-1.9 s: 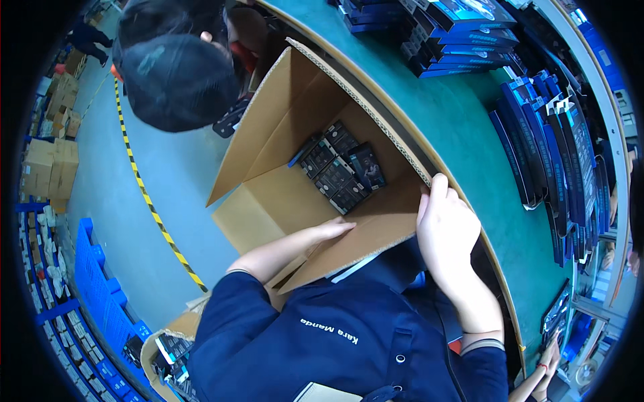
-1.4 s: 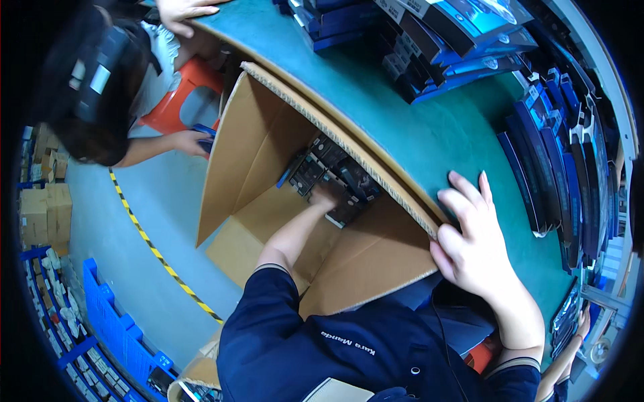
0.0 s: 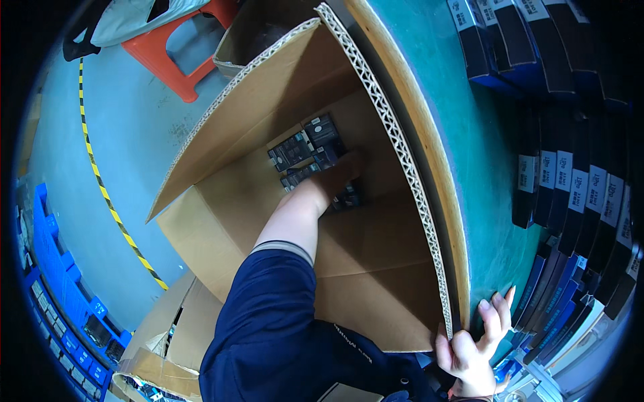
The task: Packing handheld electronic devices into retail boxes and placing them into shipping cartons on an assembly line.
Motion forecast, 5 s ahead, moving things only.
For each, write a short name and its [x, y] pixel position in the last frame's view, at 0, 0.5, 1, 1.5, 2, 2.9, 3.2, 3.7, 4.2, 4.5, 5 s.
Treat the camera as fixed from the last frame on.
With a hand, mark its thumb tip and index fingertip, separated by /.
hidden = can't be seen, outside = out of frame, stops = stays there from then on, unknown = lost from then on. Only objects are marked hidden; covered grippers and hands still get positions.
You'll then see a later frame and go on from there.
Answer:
large brown cardboard carton: [312, 196] [324, 192] [309, 193] [317, 187] [318, 190] [322, 188] [322, 190] [321, 190] [312, 193] [298, 192] [298, 169]
bunch of black and blue retail boxes: [317, 163] [326, 165] [303, 165] [311, 177] [308, 180] [319, 209] [324, 210] [322, 212] [304, 229] [300, 240] [272, 289]
left hand: [360, 167]/[362, 165] [337, 145]/[343, 141] [295, 158]/[290, 130] [302, 177]/[297, 149] [294, 187]/[293, 157] [314, 224]/[324, 193] [324, 217]/[333, 194] [333, 214]/[334, 202] [319, 214]/[318, 216] [314, 224]/[318, 228] [281, 254]/[291, 249]
right hand: [443, 336]/[461, 346] [447, 337]/[461, 348] [450, 337]/[464, 349] [452, 342]/[462, 349] [453, 344]/[462, 349] [456, 343]/[466, 349] [457, 343]/[465, 349] [455, 342]/[465, 350] [442, 338]/[462, 348] [440, 324]/[458, 332] [427, 336]/[445, 333]

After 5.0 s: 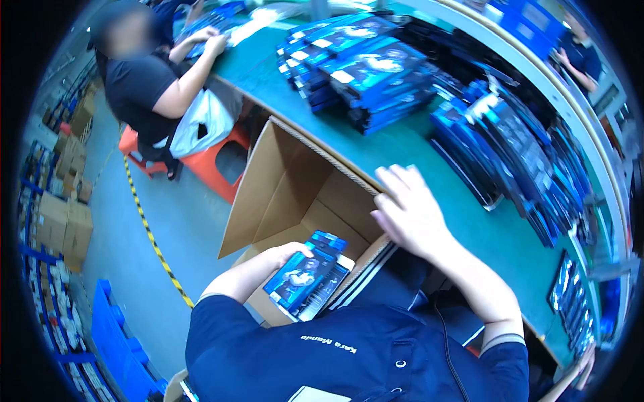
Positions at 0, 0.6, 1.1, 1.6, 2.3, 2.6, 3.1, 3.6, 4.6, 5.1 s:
large brown cardboard carton: [300, 206] [300, 206] [300, 206] [300, 206] [300, 206] [300, 206] [294, 209] [268, 240] [232, 256] [220, 280]
bunch of black and blue retail boxes: [307, 276] [314, 303] [330, 273] [560, 262] [549, 256] [540, 224] [542, 237] stops
left hand: [310, 256]/[320, 259] [296, 277]/[308, 273] [291, 262]/[306, 222] [553, 231]/[555, 173] [513, 255]/[519, 223] [446, 286]/[460, 270] [351, 263]/[362, 236] [290, 276]/[310, 252] [211, 312]/[213, 309] [229, 322]/[226, 321]
right hand: [378, 222]/[385, 211] [331, 298]/[360, 266] [338, 311]/[381, 207] [515, 330]/[600, 281] [535, 286]/[565, 271] [510, 253]/[539, 223] [475, 273]/[495, 264] [475, 264]/[491, 250] [479, 262]/[498, 245] [475, 270]/[489, 254]

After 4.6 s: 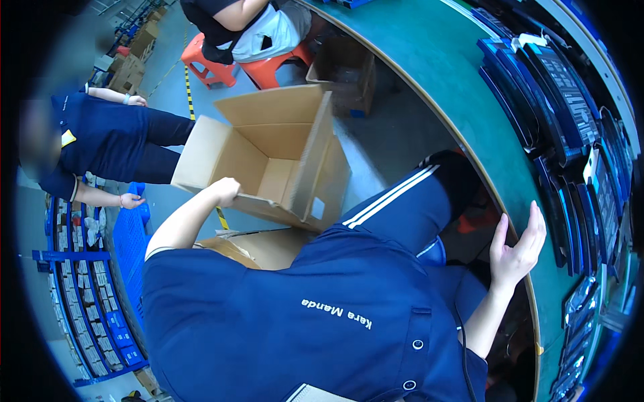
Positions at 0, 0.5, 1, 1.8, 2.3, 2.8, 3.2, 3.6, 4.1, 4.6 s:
large brown cardboard carton: [270, 156] [252, 172] [430, 148] stops
black and blue battery retail box: hidden hidden [616, 217] [515, 220] [538, 254] [553, 269] [560, 242] [600, 243] [596, 216] [584, 237]
black tray with bagged battery: hidden hidden [584, 296] [545, 319] [538, 332] [558, 299] [572, 293] hidden hidden hidden
left hand: [231, 202]/[234, 199] [244, 215]/[242, 214] [588, 227]/[610, 213] [513, 215]/[527, 196] [499, 282]/[560, 238] [505, 292]/[595, 243] [520, 276]/[604, 234] [555, 284]/[605, 193] [589, 200]/[592, 176] [567, 232]/[577, 209]
right hand: [510, 216]/[534, 201] [504, 223]/[522, 207] [575, 310]/[583, 313] [543, 339]/[532, 363] [532, 354]/[544, 350] [562, 331]/[580, 332] [570, 301]/[599, 287] [572, 266]/[591, 255] [583, 232]/[595, 238] [549, 233]/[577, 263]

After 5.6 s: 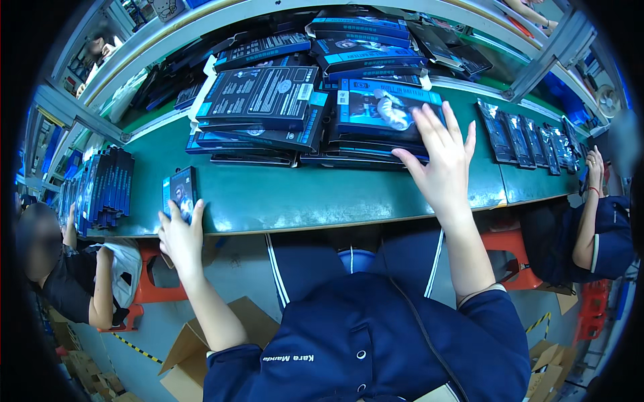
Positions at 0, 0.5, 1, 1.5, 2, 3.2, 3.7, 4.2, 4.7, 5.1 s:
black and blue battery retail box: [388, 109] [402, 223] [388, 207] [396, 227] [338, 223] [337, 200] [345, 201] [353, 197] [379, 167] [376, 176]
black tray with bagged battery: [495, 131] [496, 128] [503, 189] [442, 215] [450, 214] [444, 169] [447, 178] [453, 179] [385, 144] [377, 175]
left hand: [201, 206]/[169, 202] [376, 239]/[391, 205] [403, 235]/[415, 192] [408, 262]/[415, 183] [373, 258]/[398, 157] [393, 217]/[384, 131] [398, 228]/[403, 171] [404, 226]/[404, 159] [426, 207]/[342, 125] [401, 204]/[339, 162]
right hand: [404, 151]/[418, 111] [483, 151]/[491, 138] [504, 206]/[521, 199] [464, 221]/[468, 180] [483, 213]/[514, 132] [445, 167]/[454, 121] [453, 169]/[465, 133] [465, 169]/[479, 126] [421, 188]/[414, 173] [416, 173]/[408, 105]

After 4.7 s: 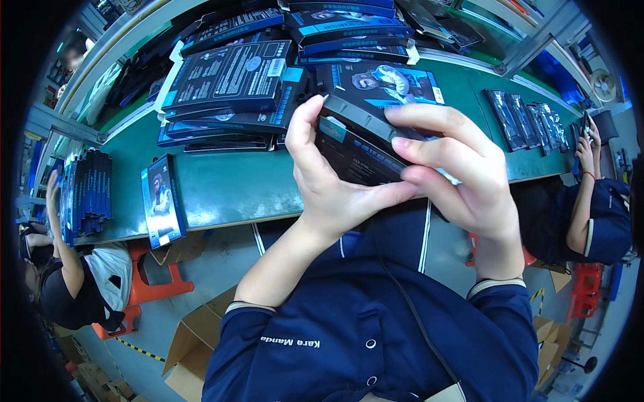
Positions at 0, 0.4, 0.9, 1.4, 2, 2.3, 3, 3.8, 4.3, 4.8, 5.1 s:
black and blue battery retail box: [362, 146] [359, 156] [352, 165] [163, 191] [153, 196] stops
black tray with bagged battery: [367, 119] [359, 155] hidden hidden hidden hidden hidden hidden hidden hidden hidden
black and blue battery retail box: [384, 86] [384, 86] [384, 86] [379, 94] [366, 193] [387, 183] [378, 203] [335, 208] [366, 155] [341, 149] [335, 161]
black tray with bagged battery: [503, 120] [503, 120] [503, 120] [503, 120] [503, 120] [499, 118] [463, 194] [467, 192] [360, 133] [343, 143] hidden
left hand: [417, 188]/[317, 99] [389, 185]/[316, 143] [329, 153]/[306, 147] [212, 194]/[136, 184] [314, 188]/[310, 171] [352, 196]/[362, 165] [413, 234]/[423, 164] [393, 244]/[406, 128] [417, 174]/[300, 106] [377, 181]/[304, 137] [316, 142]/[289, 139]
right hand: [412, 168]/[403, 151] [405, 151]/[393, 75] [383, 148]/[411, 129] [344, 138]/[371, 71] [418, 212]/[419, 198] [495, 133]/[499, 130] [480, 199]/[491, 176] [491, 183]/[511, 137] [388, 150]/[392, 126] [395, 130]/[385, 65] [369, 144]/[392, 130]

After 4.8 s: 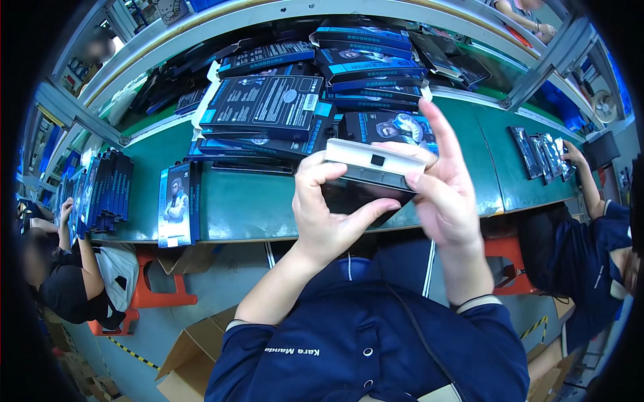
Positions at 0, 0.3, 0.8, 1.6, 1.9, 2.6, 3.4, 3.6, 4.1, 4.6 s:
black and blue battery retail box: [370, 181] [366, 190] [328, 234] [175, 209] stops
black and blue battery retail box: [390, 131] [390, 131] [390, 131] [394, 241] [384, 177] [366, 197] [402, 219] [379, 214] [382, 195] [364, 190]
black tray with bagged battery: [525, 152] [525, 152] [525, 152] [525, 152] [520, 151] [492, 205] [489, 183] [485, 202] [400, 171] hidden
left hand: [395, 210]/[337, 168] [348, 173]/[326, 168] [352, 305]/[318, 206] [394, 251]/[415, 243] [402, 190]/[408, 168] [400, 211]/[413, 180] [427, 255]/[439, 146] [413, 249]/[423, 143] [410, 228]/[350, 145] [356, 199]/[315, 175]
right hand: [414, 167]/[408, 110] [392, 178]/[411, 167] [327, 218]/[350, 164] [469, 168]/[468, 154] [517, 159]/[521, 161] [501, 215]/[512, 203] [510, 196]/[524, 175] [512, 198]/[535, 150] [407, 209]/[415, 181] [398, 201]/[411, 177]

